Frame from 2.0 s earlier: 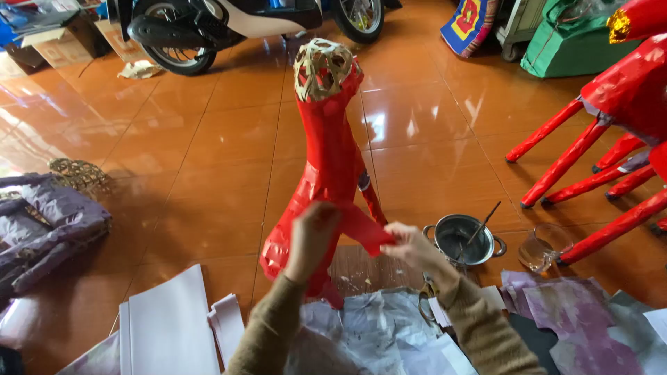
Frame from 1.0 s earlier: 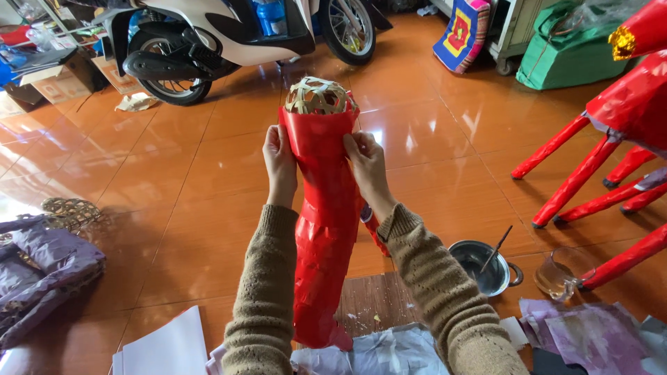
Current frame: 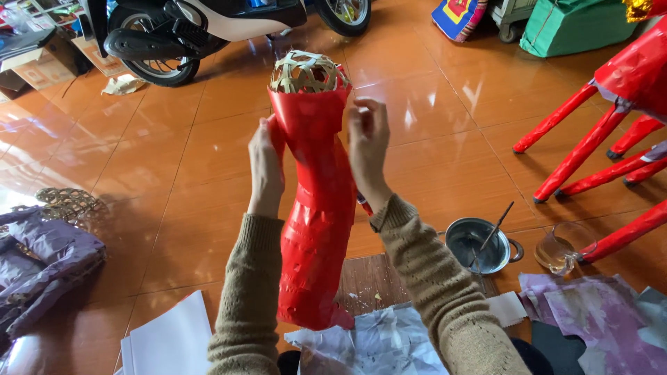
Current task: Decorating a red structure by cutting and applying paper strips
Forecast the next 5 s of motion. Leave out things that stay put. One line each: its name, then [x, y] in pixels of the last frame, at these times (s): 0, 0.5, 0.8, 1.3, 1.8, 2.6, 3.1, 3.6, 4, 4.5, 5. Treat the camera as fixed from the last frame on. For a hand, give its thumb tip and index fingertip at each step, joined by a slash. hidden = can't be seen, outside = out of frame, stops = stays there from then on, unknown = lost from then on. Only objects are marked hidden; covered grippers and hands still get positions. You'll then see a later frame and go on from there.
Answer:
bundle of white-backed red paper strips: hidden hidden hidden [242, 360] [242, 360] [239, 350] [220, 339] outside outside [355, 360] [371, 370]
left hand: [265, 123]/[281, 113] [257, 122]/[295, 118] [202, 215]/[228, 205] outside outside [228, 342]/[222, 323] [214, 352]/[214, 348] outside [268, 365]/[266, 344] [349, 341]/[353, 305] [356, 337]/[361, 300]
right hand: [352, 106]/[353, 105] [351, 92]/[368, 82] [382, 210]/[382, 200] [424, 303]/[419, 301] [349, 372]/outside outside outside outside outside outside/[365, 361] [376, 352]/[378, 352]

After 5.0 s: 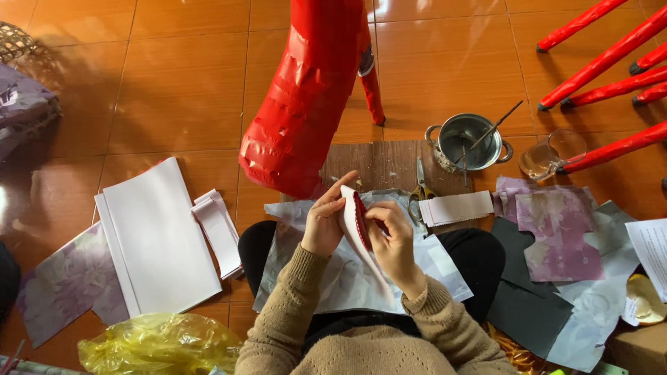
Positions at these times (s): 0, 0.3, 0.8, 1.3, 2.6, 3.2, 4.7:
bundle of white-backed red paper strips: [356, 229] [353, 216] [349, 207] [355, 214] [338, 225] [338, 230] [374, 222]
gold-handled scissors: [421, 190] [421, 190] [421, 190] [421, 190] [405, 191] [420, 203] [408, 216]
left hand: [345, 201]/[354, 169] [340, 197]/[344, 165] [338, 199]/[333, 170] [345, 199]/[321, 176] [324, 197]/[325, 187] [332, 200]/[322, 177] [368, 225]/[367, 196]
right hand: [364, 214]/[367, 214] [364, 215]/[364, 216] [366, 209]/[367, 213] [357, 212]/[360, 204] [408, 191]/[420, 174] [410, 213]/[413, 182] [388, 231]/[401, 198]

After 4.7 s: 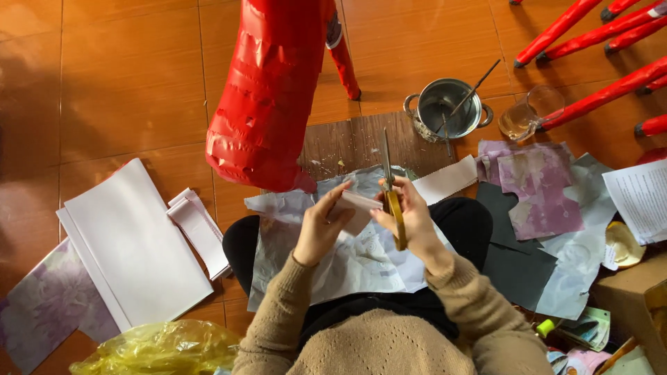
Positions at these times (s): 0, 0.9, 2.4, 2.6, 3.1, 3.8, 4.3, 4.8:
bundle of white-backed red paper strips: [357, 208] [345, 220] [327, 221] [320, 220] [352, 199] [390, 182] [370, 178] [370, 178]
gold-handled scissors: [392, 196] [394, 243] [389, 203] [395, 156] [408, 153] stops
thin glue stick: [446, 135] [446, 135] [446, 135] [446, 135] [446, 135] [464, 125] [430, 138] [331, 159]
single white-backed red paper strip: hidden hidden hidden hidden hidden hidden [343, 170] [331, 176]
left hand: [351, 212]/[347, 182] [346, 197]/[347, 218] [332, 206]/[334, 205] [322, 202]/[319, 190] [364, 187]/[359, 194] [367, 203]/[363, 196] [338, 190]/[337, 188] [336, 197]/[333, 198]
right hand: [373, 216]/[383, 179] [406, 266]/[382, 243] [379, 192]/[378, 193] [390, 162]/[401, 146] [353, 171]/[351, 169] [460, 138]/[458, 130] [439, 171]/[430, 162] [352, 178]/[344, 167]

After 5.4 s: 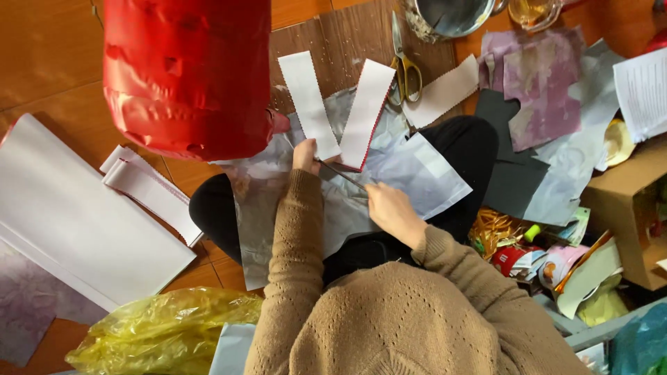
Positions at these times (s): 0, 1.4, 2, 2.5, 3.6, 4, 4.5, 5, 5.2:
thin glue stick: [342, 175] [327, 80] [427, 36] hidden hidden hidden hidden hidden hidden
single white-backed red paper strip: [308, 104] [310, 103] [308, 101] [377, 86] hidden hidden hidden hidden hidden
left hand: [315, 140]/[309, 141] [318, 137]/[308, 134] [311, 148]/[314, 138] [383, 90]/[375, 79] unknown
right hand: [374, 197]/[365, 190] [337, 107]/[329, 92] [421, 67]/[422, 50] [362, 96]/[359, 66] unknown

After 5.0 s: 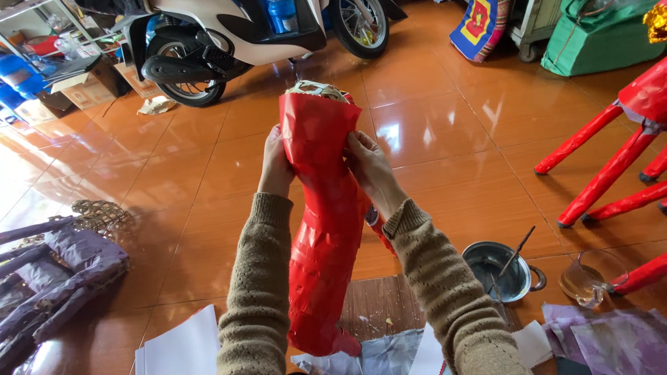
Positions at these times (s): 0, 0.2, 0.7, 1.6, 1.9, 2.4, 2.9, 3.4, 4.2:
left hand: [292, 123]/[295, 127] [292, 123]/[292, 122] [294, 123]/[294, 121] [274, 113]/[308, 129] [274, 108]/[311, 129] [272, 110]/[310, 128] [277, 119]/[312, 124] [283, 132]/[314, 144] [345, 362]/[339, 348]
right hand: [346, 132]/[345, 139] [346, 133]/[344, 139] [344, 133]/[345, 141] [361, 112]/[369, 108] [359, 102]/[368, 109] [356, 151]/[358, 133] [340, 149]/[341, 130] [345, 167]/[343, 145] [365, 232]/[360, 216]

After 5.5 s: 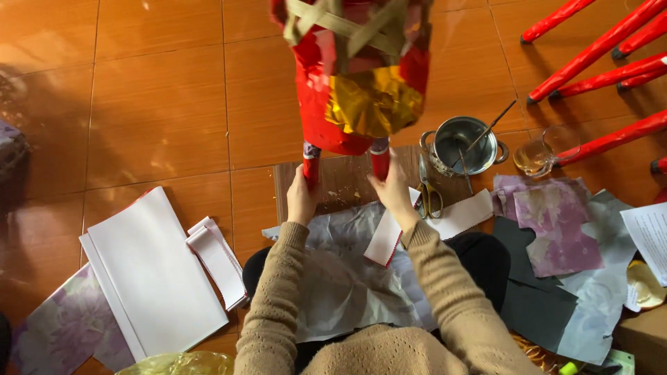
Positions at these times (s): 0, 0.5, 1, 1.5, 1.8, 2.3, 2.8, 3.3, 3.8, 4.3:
red paper horse with bamboo frame head: [354, 89] [341, 103] [347, 85] stops
bundle of white-backed red paper strips: [388, 231] [388, 231] [395, 220] stops
thin glue stick: [465, 172] [465, 172] [465, 172] [472, 166] [466, 173] [435, 188] [377, 223] [350, 227] [372, 260] [343, 193]
single white-backed red paper strip: hidden hidden hidden hidden [380, 232] [342, 226] [347, 209] stops
left hand: [319, 183]/[305, 163] [315, 179]/[297, 155] [352, 225]/[348, 221] [381, 252]/[369, 242] [373, 249]/[368, 236] [344, 242]/[340, 231] [353, 233]/[350, 227] [346, 233]/[344, 233] [340, 231]/[337, 235] [342, 233]/[339, 236]
right hand: [371, 171]/[387, 144] [373, 174]/[393, 142] [383, 244]/[380, 241] [467, 184]/[475, 170] [462, 175]/[462, 177] [441, 194]/[430, 193] [399, 239]/[392, 229] [373, 250]/[365, 238] [395, 284]/[389, 279] [360, 215]/[350, 206]

